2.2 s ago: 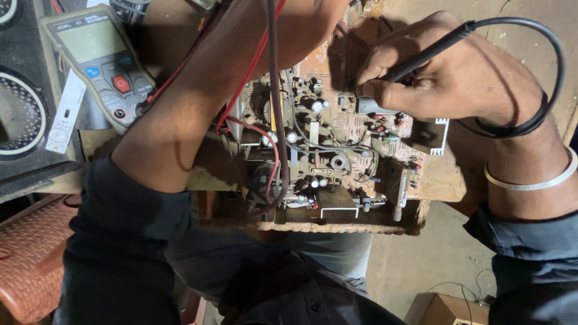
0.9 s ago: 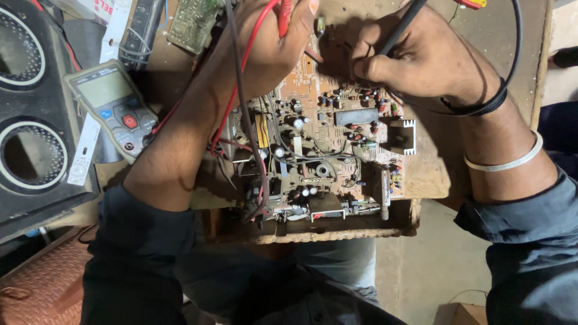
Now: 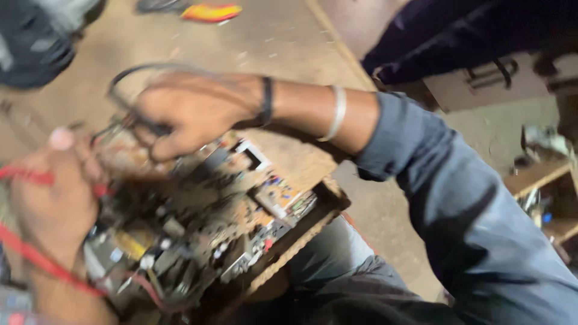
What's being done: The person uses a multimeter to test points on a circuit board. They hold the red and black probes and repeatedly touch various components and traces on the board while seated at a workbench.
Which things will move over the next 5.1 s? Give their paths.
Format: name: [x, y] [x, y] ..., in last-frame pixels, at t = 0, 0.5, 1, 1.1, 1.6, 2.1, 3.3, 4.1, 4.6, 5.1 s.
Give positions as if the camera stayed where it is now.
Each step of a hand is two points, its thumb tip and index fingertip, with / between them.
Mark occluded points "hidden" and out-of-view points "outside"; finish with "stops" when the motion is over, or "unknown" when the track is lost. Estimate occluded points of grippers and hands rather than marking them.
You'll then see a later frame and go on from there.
red multimeter probe: [50, 179] [58, 184] [73, 184] [72, 179] [54, 180] [80, 145] [77, 162] [69, 159] [67, 168] [59, 189]
black multimeter probe: [144, 122] [138, 131] [150, 131] [150, 128] [140, 123] [151, 113] [145, 105] [163, 148] [171, 143] [156, 152]
brown circuit board: [185, 209] [185, 209] [185, 209] [185, 209] [185, 209] [185, 209] [185, 209] [185, 209] [187, 213] [169, 225]
left hand: [61, 139]/[93, 176] [60, 137]/[97, 182] [71, 137]/[106, 179] [70, 136]/[104, 179] [57, 134]/[93, 178] [83, 144]/[89, 154] [82, 152]/[85, 163] [76, 132]/[72, 161] [83, 162]/[85, 170] [61, 173]/[72, 176]
right hand: [164, 155]/[165, 141] [168, 160]/[169, 133] [172, 159]/[175, 137] [169, 159]/[173, 136] [163, 155]/[166, 137] [156, 151]/[161, 149] [124, 134]/[123, 129] [149, 172]/[133, 163] [151, 170]/[146, 158] [126, 175]/[131, 165]

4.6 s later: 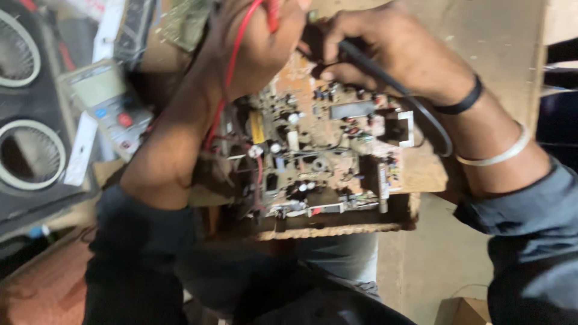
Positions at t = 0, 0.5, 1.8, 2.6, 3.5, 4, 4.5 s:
red multimeter probe: [273, 16] [271, 28] [252, 28] [255, 28] stops
black multimeter probe: [368, 64] [377, 61] hidden hidden [410, 14] [367, 40] [359, 39]
left hand: [289, 21]/[282, 30] [290, 15]/[290, 25] [279, 11]/[274, 20] [277, 12]/[271, 24] [274, 16]/[267, 32] [273, 17]/[259, 41] [270, 27]/[268, 44]
right hand: [329, 73]/[334, 60] [325, 60]/[341, 55] outside/[385, 13] outside [369, 3]/[361, 8] [345, 26]/[338, 15] [347, 29]/[336, 21]

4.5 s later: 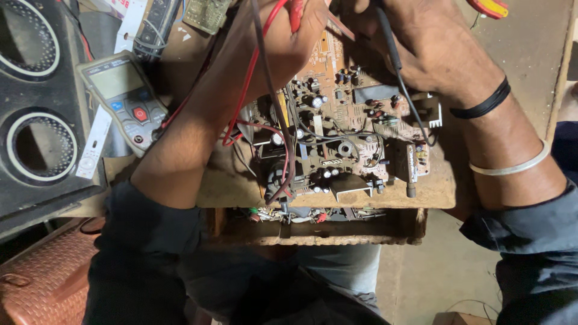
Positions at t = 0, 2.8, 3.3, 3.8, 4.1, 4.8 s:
red multimeter probe: [296, 15] [305, 20] [296, 21] [298, 21] [296, 18] outside
black multimeter probe: [388, 36] [387, 28] [408, 31] [397, 33] [403, 27] [420, 10]
left hand: [308, 13]/[303, 30] [313, 10]/[297, 32] [316, 6]/[298, 27] [316, 7]/[294, 29] [316, 8]/[291, 31] outside/[324, 20]
right hand: [378, 25]/[369, 16] [386, 16]/[384, 16] [378, 17]/[380, 20] [375, 20]/[370, 13] [379, 19]/[379, 16] [406, 4]/outside

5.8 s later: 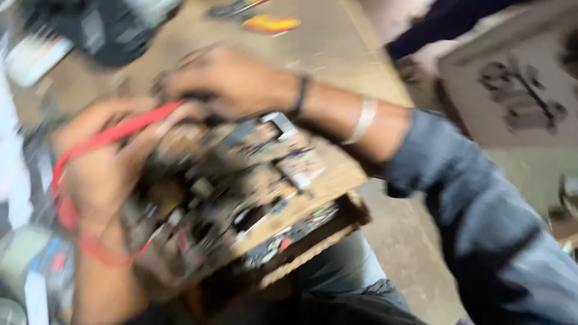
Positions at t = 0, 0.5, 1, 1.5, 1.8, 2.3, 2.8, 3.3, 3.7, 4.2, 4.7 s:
red multimeter probe: [137, 124] [120, 128] [144, 115] [128, 126] [129, 125] [136, 112] [125, 111] [114, 110] [107, 107] [96, 99] [82, 95]
black multimeter probe: [203, 101] [204, 103] [203, 86] [205, 97] [212, 83] [198, 111] [181, 104] [187, 99] [173, 102] [183, 105] [174, 96]
left hand: [163, 122]/[153, 110] [148, 127]/[142, 118] [149, 128]/[149, 111] [143, 132]/[145, 131] [155, 138]/[151, 136] [150, 124]/[150, 117] [123, 112]/[142, 108] [125, 114]/[120, 113] [126, 114]/[117, 111] [137, 116]/[120, 112] [123, 113]/[111, 107]
right hand: [180, 121]/[172, 97] [161, 117]/[169, 104] [172, 112]/[180, 110] [174, 111]/[192, 112] [173, 100]/[195, 101] [168, 130]/[174, 127] [145, 121]/[158, 122] [156, 118]/[171, 122] [134, 103]/[162, 122] [154, 123]/[163, 122] [128, 105]/[153, 120]

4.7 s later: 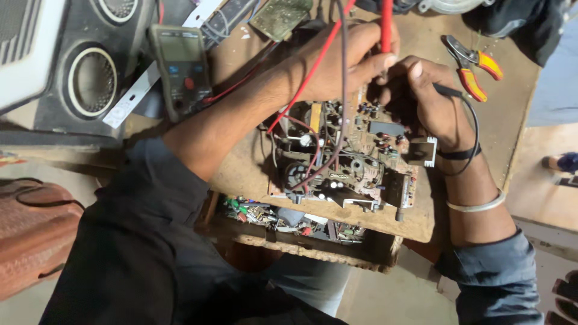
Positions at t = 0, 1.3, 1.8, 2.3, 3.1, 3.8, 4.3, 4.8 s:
red multimeter probe: [387, 27] [380, 35] [378, 42] [373, 42] [364, 37] [369, 50] [361, 59] [343, 54]
black multimeter probe: [441, 88] [461, 80] [447, 89] [421, 103] [454, 85] [448, 103] [455, 102] hidden
left hand: [392, 62]/[387, 51] [390, 59]/[395, 49] [398, 84]/[377, 70] [396, 84]/[371, 69] [392, 63]/[379, 68] [389, 80]/[399, 62] [390, 83]/[389, 78] [373, 72]/[347, 79]
right hand: [417, 65]/[385, 82] [419, 71]/[414, 66] [408, 72]/[400, 62] [378, 104]/[377, 97] [425, 68]/[411, 54] [403, 84]/[391, 92] [408, 81]/[394, 98] unknown

